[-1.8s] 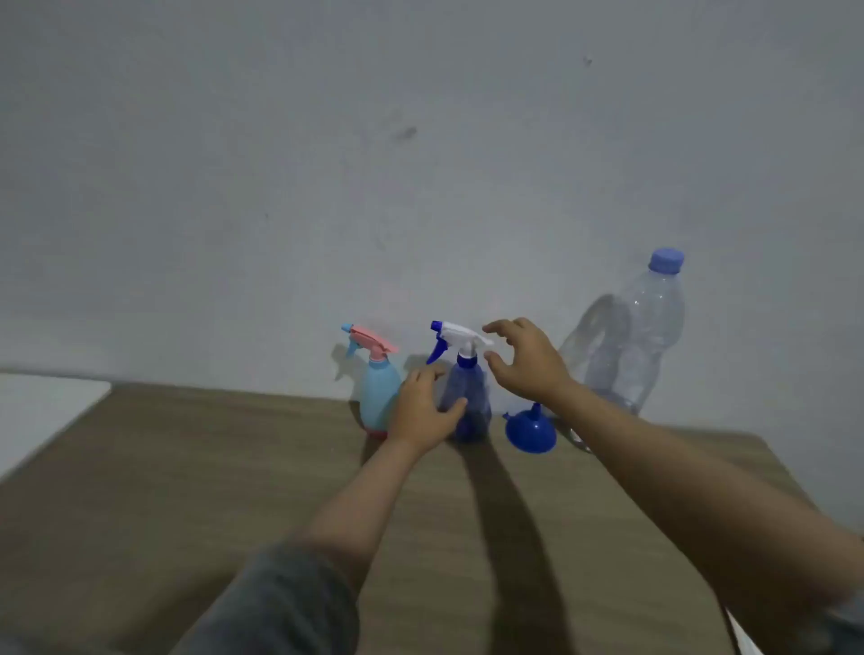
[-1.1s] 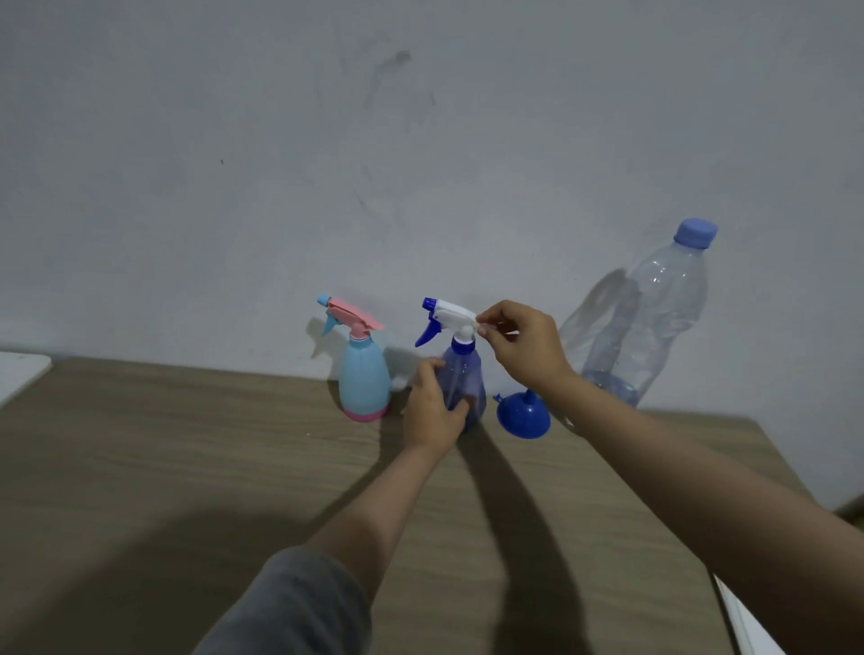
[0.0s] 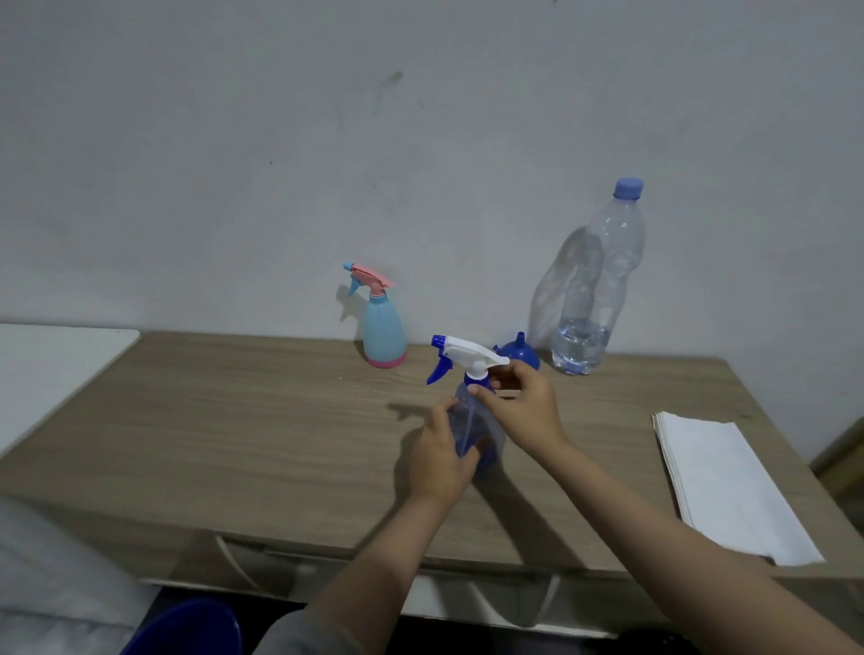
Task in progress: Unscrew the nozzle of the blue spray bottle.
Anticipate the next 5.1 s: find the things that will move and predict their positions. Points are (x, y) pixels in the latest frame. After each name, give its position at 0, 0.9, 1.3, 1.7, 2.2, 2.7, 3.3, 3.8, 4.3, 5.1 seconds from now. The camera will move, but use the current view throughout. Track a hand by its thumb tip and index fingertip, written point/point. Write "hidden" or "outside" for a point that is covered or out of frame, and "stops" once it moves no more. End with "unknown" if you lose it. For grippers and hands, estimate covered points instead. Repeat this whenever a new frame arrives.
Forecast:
white and blue spray nozzle: (467, 355) (470, 361) (470, 360) (479, 365) (482, 362) (483, 363) (482, 374) (521, 267) (556, 296) (531, 415)
right hand: (469, 390)/(485, 373) (469, 388)/(473, 375) (468, 388)/(486, 373) (478, 392)/(484, 376) (479, 396)/(476, 371) (480, 399)/(485, 373) (476, 390)/(480, 366) (505, 293)/(529, 287) (566, 323)/(581, 321) (548, 405)/(568, 404)

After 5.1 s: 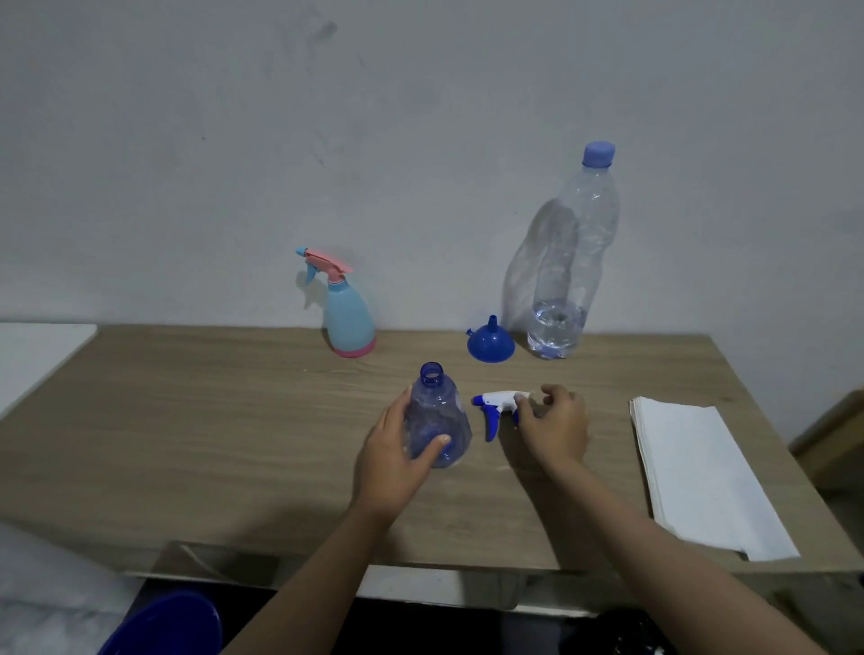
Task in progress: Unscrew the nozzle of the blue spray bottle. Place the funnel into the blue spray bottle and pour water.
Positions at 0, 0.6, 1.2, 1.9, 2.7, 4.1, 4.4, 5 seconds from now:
blue plastic funnel: (491, 342) (484, 343) (481, 309) (427, 348) stops
large clear water bottle: (574, 258) (574, 258) (574, 258) (574, 258) (574, 258) (580, 256) (601, 288) (593, 351)
pale blue bottle cap: (598, 154) (598, 154) (598, 154) (598, 154) (598, 154) (614, 146) (644, 152) (646, 226)
left hand: (444, 437)/(413, 386) (445, 443)/(412, 396) (446, 437)/(413, 388) (447, 437)/(418, 395) (442, 437)/(382, 394) (611, 251)/(555, 230) (641, 289)/(578, 261) (640, 368)/(575, 344)
right hand: (517, 394)/(540, 391) (492, 362)/(470, 327) (465, 321)/(461, 279) (427, 381)/(451, 334) (425, 392)/(451, 326) (593, 160)/(604, 132) (612, 158)/(633, 140) (605, 230)/(628, 222)

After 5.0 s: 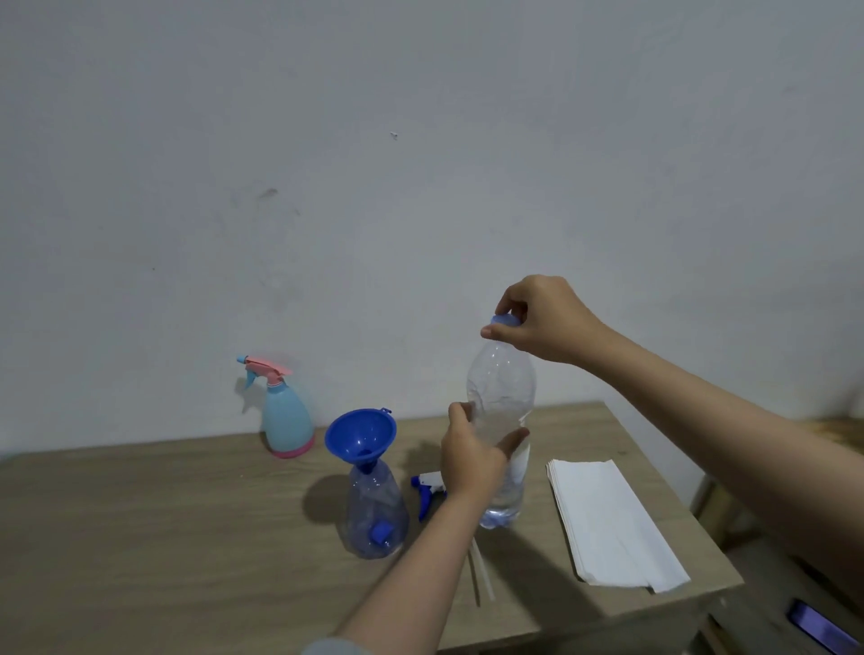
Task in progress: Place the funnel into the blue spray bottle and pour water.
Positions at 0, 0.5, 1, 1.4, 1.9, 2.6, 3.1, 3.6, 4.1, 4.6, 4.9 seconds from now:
large clear water bottle: (501, 421) (502, 419) (501, 419) (499, 417) (498, 414) (496, 412) (500, 415) (467, 384) (484, 451) (519, 473) (526, 470)
pale blue bottle cap: (505, 323) (503, 324) (502, 320) (503, 317) (557, 471) (519, 567) stops
left hand: (531, 429)/(482, 416) (528, 426)/(483, 409) (526, 427)/(482, 409) (525, 426)/(480, 407) (523, 428)/(481, 409) (524, 430)/(468, 397) (420, 417)/(346, 385) (391, 441)/(346, 424) (389, 439)/(346, 420) (388, 438)/(343, 417) (391, 441)/(351, 423)
right hand: (482, 326)/(499, 319) (507, 334)/(488, 317) (491, 332)/(495, 320) (514, 322)/(484, 318) (548, 475)/(559, 462) (525, 546)/(537, 520) (477, 412)/(537, 352) (439, 372)/(482, 295) (431, 440)/(395, 351) (446, 469)/(394, 393) (450, 471)/(390, 401)

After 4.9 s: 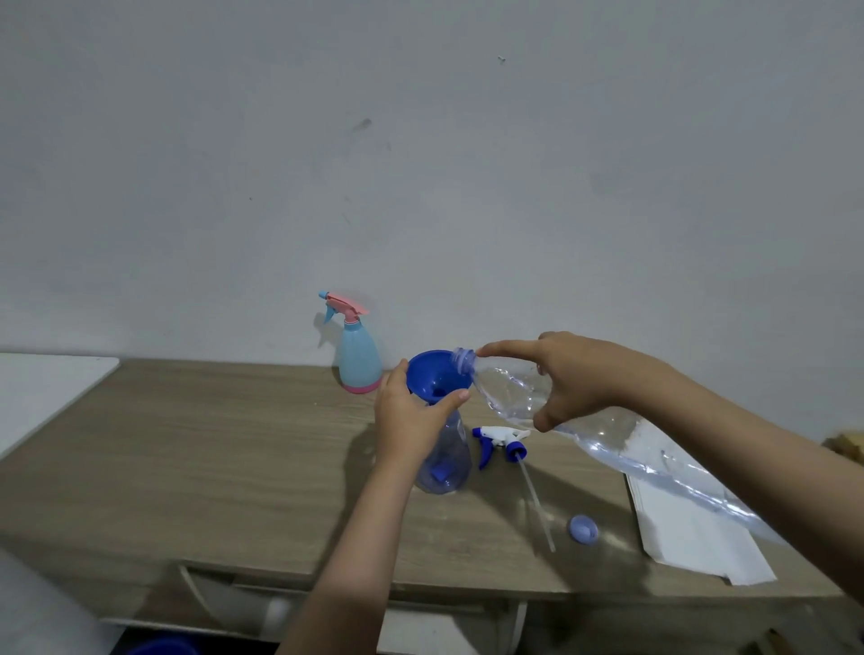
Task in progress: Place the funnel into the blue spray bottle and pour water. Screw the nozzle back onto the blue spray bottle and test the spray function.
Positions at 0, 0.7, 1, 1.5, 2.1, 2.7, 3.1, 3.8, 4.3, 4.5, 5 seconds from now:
translucent blue spray bottle body: (445, 454) (445, 454) (445, 454) (445, 454) (445, 454) (445, 454) (445, 454) (424, 444) (378, 452) stops
blue plastic funnel: (437, 375) (438, 376) (438, 376) (438, 376) (439, 375) (440, 374) (437, 376) (419, 363) (462, 472) (453, 513) (446, 513)
large clear water bottle: (614, 436) (639, 426) (638, 425) (632, 434) (608, 376) stops
left hand: (469, 388)/(428, 365) (471, 389)/(431, 365) (470, 389)/(430, 366) (469, 388)/(431, 364) (467, 388)/(433, 371) (466, 389)/(428, 363) (468, 402)/(388, 357) (438, 437)/(415, 415) (395, 457)/(377, 434) (395, 456)/(378, 430) (395, 456)/(378, 427)
right hand: (531, 425)/(475, 347) (542, 424)/(480, 353) (544, 425)/(479, 355) (538, 424)/(478, 342) (563, 351)/(597, 242) (575, 367)/(654, 303) (562, 363)/(618, 321) (407, 394)/(391, 318) (433, 491)/(470, 453) (431, 530)/(469, 495) (496, 447)/(518, 431)

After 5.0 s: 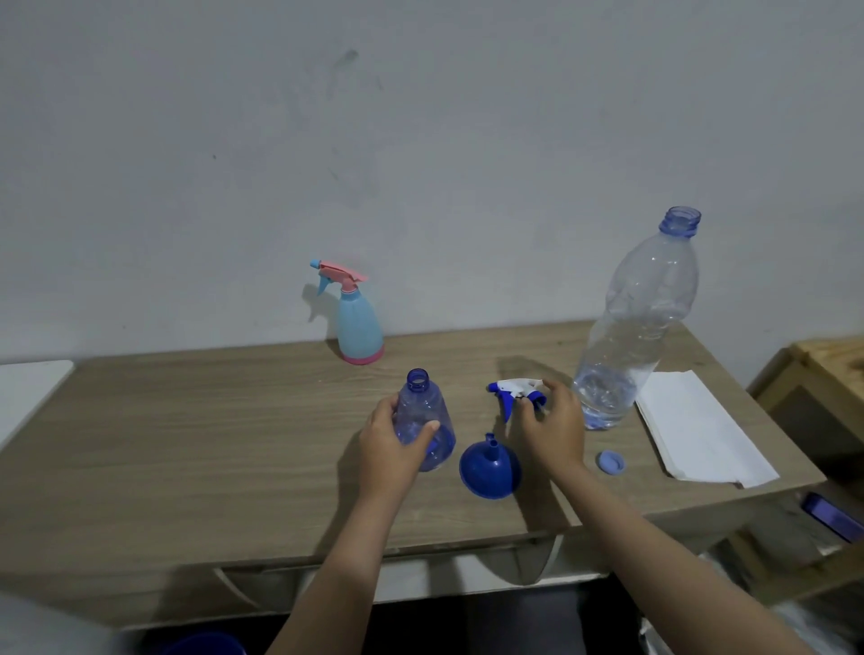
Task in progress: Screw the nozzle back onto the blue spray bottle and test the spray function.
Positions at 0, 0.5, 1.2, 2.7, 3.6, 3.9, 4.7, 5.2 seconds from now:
translucent blue spray bottle body: (423, 421) (424, 419) (422, 421) (420, 426) (419, 426) (419, 425) (415, 426) (410, 434)
white and blue spray nozzle: (518, 390) (513, 381) (502, 198) (411, 354) (419, 351) stops
left hand: (435, 424)/(409, 397) (434, 424)/(412, 398) (437, 423)/(408, 401) (432, 416)/(410, 399) (427, 423)/(402, 398) (428, 424)/(405, 401) (423, 424)/(405, 405) (430, 442)/(406, 411)
right hand: (525, 400)/(542, 381) (517, 391)/(532, 373) (493, 232)/(535, 206) (409, 393)/(438, 341) (407, 397)/(417, 372) (410, 397)/(417, 371) (402, 387)/(412, 376) (386, 375)/(432, 338)

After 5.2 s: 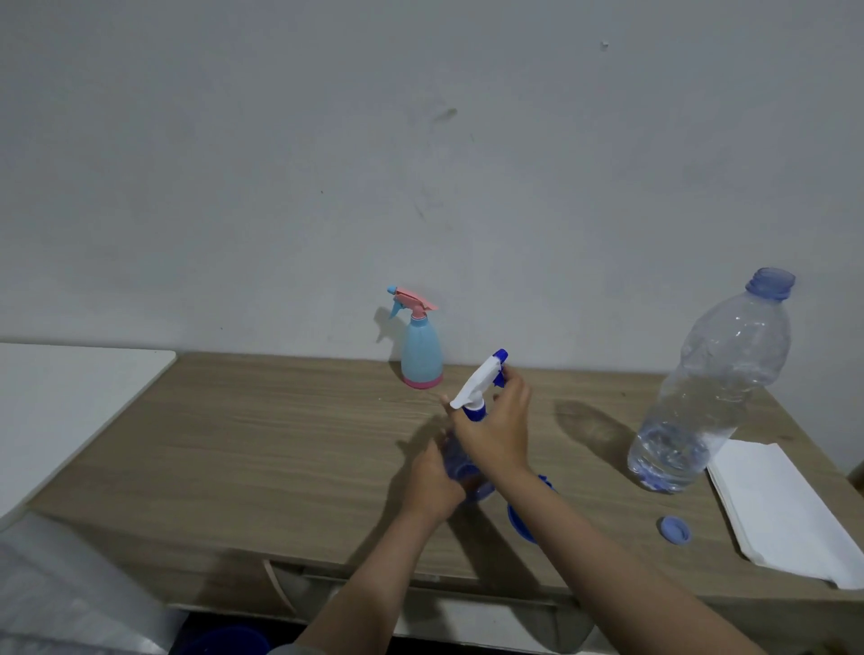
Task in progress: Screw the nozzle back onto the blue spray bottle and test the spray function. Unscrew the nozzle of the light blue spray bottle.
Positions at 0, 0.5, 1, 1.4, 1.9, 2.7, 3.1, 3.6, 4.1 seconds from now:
translucent blue spray bottle body: (466, 462) (443, 518) (425, 606) (425, 636) (491, 608) (500, 402) (492, 352) (498, 340) (497, 342)
white and blue spray nozzle: (479, 381) (448, 388) (394, 474) (382, 493) (465, 463) (501, 298) (485, 289) (493, 290) (493, 290)
left hand: (483, 474)/(462, 439) (374, 483)/(350, 469) (306, 546)/(270, 541) (306, 562)/(269, 556) (372, 508)/(338, 482) (519, 426)/(490, 375) (498, 366)/(482, 348) (507, 348)/(487, 339) (504, 364)/(488, 343)
right hand: (448, 401)/(495, 371) (430, 391)/(436, 430) (379, 469)/(391, 495) (366, 489)/(375, 502) (445, 457)/(455, 479) (518, 310)/(517, 304) (506, 302)/(504, 295) (515, 298)/(509, 293) (513, 302)/(512, 291)

